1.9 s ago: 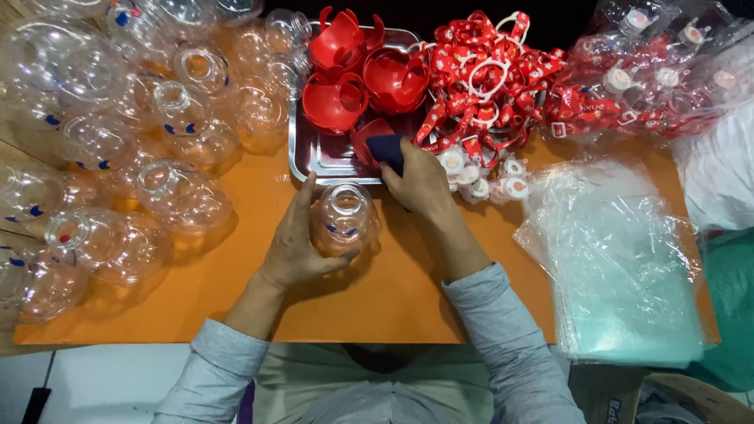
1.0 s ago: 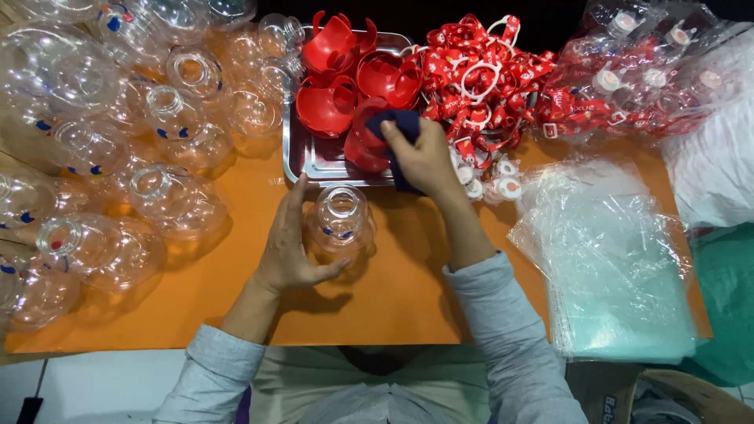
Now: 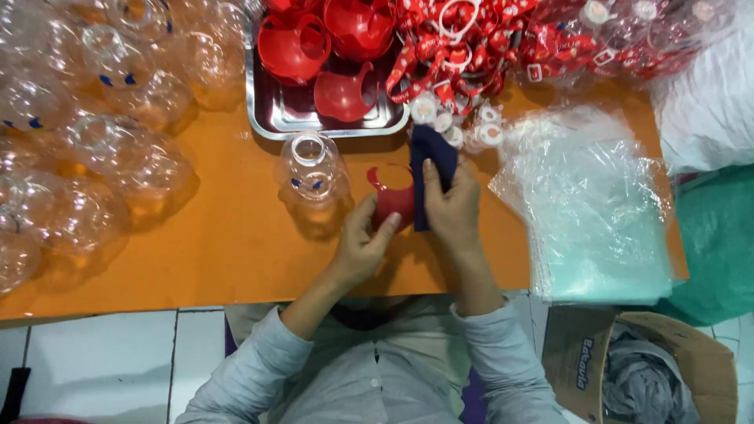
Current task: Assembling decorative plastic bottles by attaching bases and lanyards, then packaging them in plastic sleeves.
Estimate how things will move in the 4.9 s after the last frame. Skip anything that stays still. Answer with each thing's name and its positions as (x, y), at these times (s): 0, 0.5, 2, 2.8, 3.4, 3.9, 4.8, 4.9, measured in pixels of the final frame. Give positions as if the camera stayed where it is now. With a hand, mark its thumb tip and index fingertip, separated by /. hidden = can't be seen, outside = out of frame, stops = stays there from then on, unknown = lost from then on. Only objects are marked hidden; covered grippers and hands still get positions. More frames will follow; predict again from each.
red plastic bottle base: (394, 198) (370, 201) (391, 210) (384, 212) (387, 206) (390, 201) (387, 220) (391, 219)
dark blue cloth: (429, 165) (390, 203) (448, 209) (404, 195) (398, 198) (398, 221) (396, 244) (385, 248)
left hand: (394, 217)/(398, 209) (373, 212)/(387, 196) (373, 211)/(386, 204) (380, 213)/(393, 195) (392, 242)/(400, 250) (386, 230)/(397, 211) (357, 215)/(396, 199) (365, 213)/(401, 204)
right hand: (427, 159)/(424, 170) (404, 201)/(390, 181) (450, 209)/(451, 200) (402, 213)/(403, 178) (390, 223)/(378, 191) (394, 254)/(390, 218) (389, 253)/(376, 253) (382, 259)/(374, 250)

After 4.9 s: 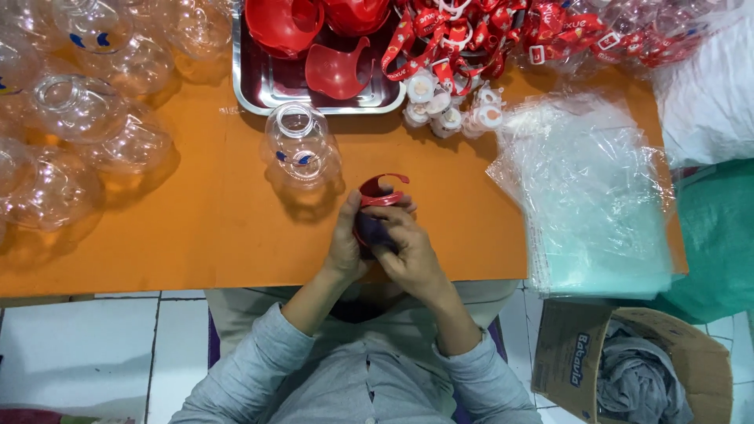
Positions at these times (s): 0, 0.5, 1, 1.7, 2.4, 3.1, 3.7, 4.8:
red plastic bottle base: (381, 200) (376, 207) (372, 206) (377, 192) (376, 193) (365, 205) stops
dark blue cloth: (373, 228) (378, 205) (374, 211) (383, 218) (389, 218) (370, 208) (371, 210) (376, 206)
left hand: (354, 192)/(392, 184) (353, 193)/(384, 185) (348, 188)/(377, 186) (354, 188)/(386, 196) (352, 182)/(390, 193) (345, 188)/(379, 183) (339, 194)/(377, 186) (344, 194)/(379, 194)
right hand: (370, 241)/(361, 230) (368, 197)/(374, 187) (375, 207)/(365, 196) (364, 229)/(366, 204) (369, 209)/(373, 205) (370, 219)/(355, 200) (358, 211)/(352, 194) (372, 207)/(369, 205)

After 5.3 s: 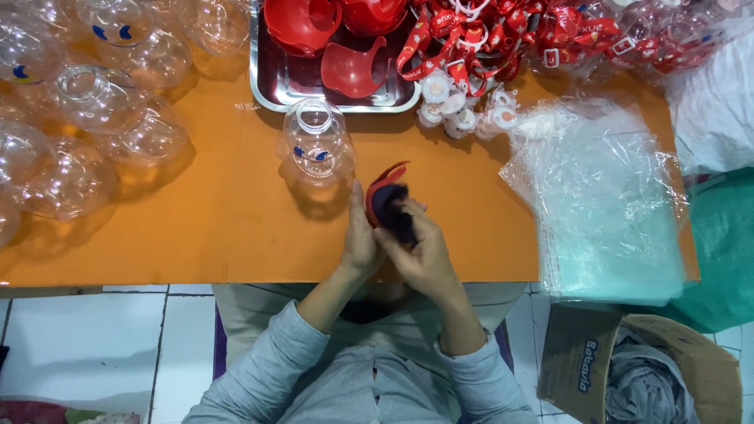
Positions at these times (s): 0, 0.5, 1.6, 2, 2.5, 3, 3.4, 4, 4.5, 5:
red plastic bottle base: (379, 194) (406, 194) (397, 201) (408, 201) (392, 212) (389, 209) (379, 202) (380, 197) (381, 216) (378, 225)
dark blue cloth: (395, 213) (442, 182) (422, 181) (444, 210) (389, 238) (397, 217) (378, 246) (381, 238) (429, 224) (407, 189)
left hand: (367, 183)/(411, 180) (406, 196)/(415, 189) (382, 195)/(406, 185) (380, 191)/(396, 182) (361, 200)/(394, 181) (368, 188)/(392, 179) (356, 186)/(388, 177) (359, 189)/(390, 175) (353, 192)/(382, 180) (360, 200)/(384, 191)
right hand: (375, 227)/(378, 224) (440, 192)/(436, 183) (420, 205)/(428, 175) (454, 193)/(429, 220) (379, 231)/(365, 226) (434, 199)/(406, 188) (382, 238)/(367, 222) (375, 245)/(372, 214) (440, 234)/(431, 207) (405, 208)/(399, 196)

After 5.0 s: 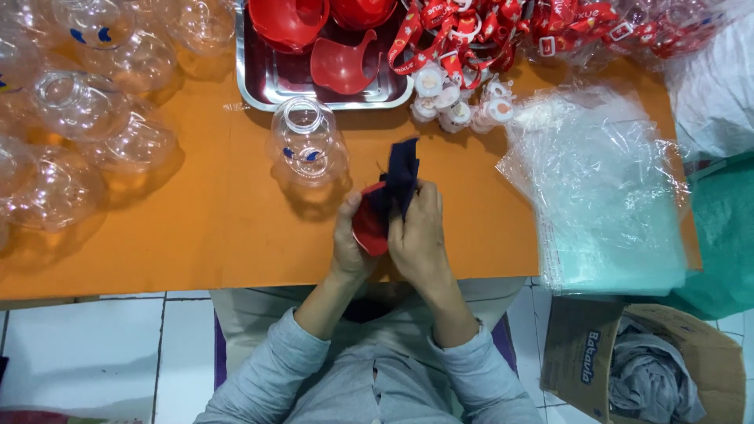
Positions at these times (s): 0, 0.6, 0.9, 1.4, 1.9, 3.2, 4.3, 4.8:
red plastic bottle base: (370, 220) (372, 221) (374, 211) (380, 197) (379, 222) (374, 208) (387, 205) (382, 211)
dark blue cloth: (397, 183) (399, 197) (384, 201) (379, 211) (405, 191) (377, 210) (394, 158) (386, 177)
left hand: (350, 196)/(374, 185) (359, 194)/(382, 186) (366, 193)/(384, 199) (365, 191)/(383, 202) (363, 192)/(385, 190) (354, 185)/(396, 176) (379, 203)/(395, 205) (380, 197)/(392, 215)
right hand: (395, 202)/(389, 190) (392, 219)/(403, 187) (371, 219)/(365, 208) (377, 215)/(374, 209) (400, 192)/(407, 189) (377, 236)/(359, 216) (415, 180)/(421, 151) (405, 203)/(410, 166)

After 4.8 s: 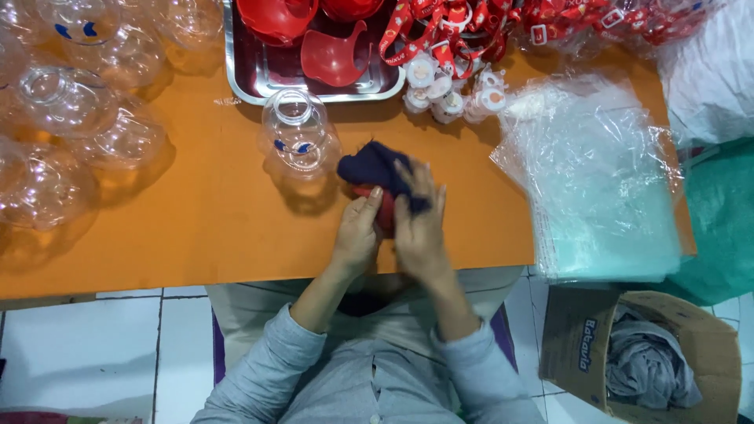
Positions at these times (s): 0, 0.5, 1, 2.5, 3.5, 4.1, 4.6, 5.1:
red plastic bottle base: (379, 206) (389, 217) (387, 194) hidden (410, 211) (422, 215) (405, 219) (389, 226)
dark blue cloth: (382, 172) (429, 193) (467, 190) (411, 163) (424, 176) (446, 179) (427, 197) (385, 217)
left hand: (377, 193)/(389, 211) (378, 190)/(396, 188) (370, 190)/(383, 204) (397, 226)/(406, 234) (410, 230)/(420, 226) (406, 216)/(419, 218) (379, 208)/(387, 177) (406, 252)/(378, 183)
right hand: (401, 198)/(406, 161) (478, 166)/(452, 202) (492, 176)/(480, 190) (391, 202)/(370, 185) (426, 164)/(409, 164) (456, 161)/(439, 164) (449, 183)/(432, 184) (386, 212)/(384, 200)

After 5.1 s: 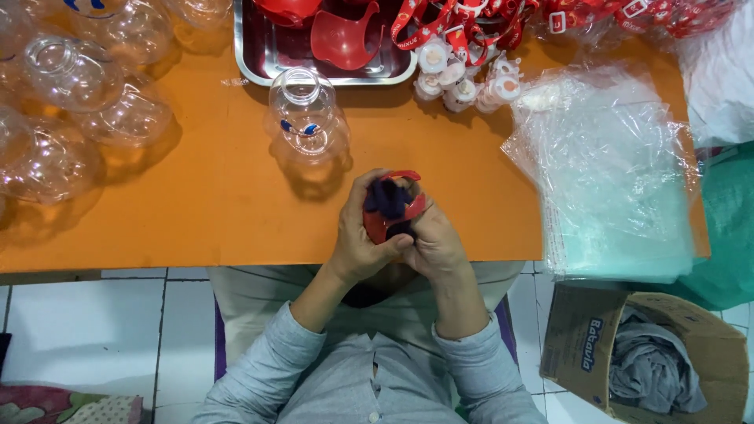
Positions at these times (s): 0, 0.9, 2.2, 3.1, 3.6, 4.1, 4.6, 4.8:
red plastic bottle base: (392, 212) (394, 212) (381, 200) (394, 190) (387, 191) (365, 186) (375, 187) (401, 204)
dark blue cloth: (389, 203) (396, 184) (391, 195) (441, 176) (418, 163) (385, 179) (397, 188) (422, 174)
left hand: (409, 238)/(382, 167) (422, 236)/(400, 176) (365, 181)/(388, 170) (373, 173)/(391, 169) (372, 186)/(393, 186) (371, 180)/(393, 184) (389, 205)/(406, 192) (408, 212)/(427, 207)
right hand: (390, 197)/(388, 185) (394, 184)/(417, 190) (390, 188)/(388, 180) (426, 186)/(441, 163) (420, 175)/(409, 163) (389, 192)/(386, 153) (398, 217)/(393, 176) (432, 184)/(420, 157)

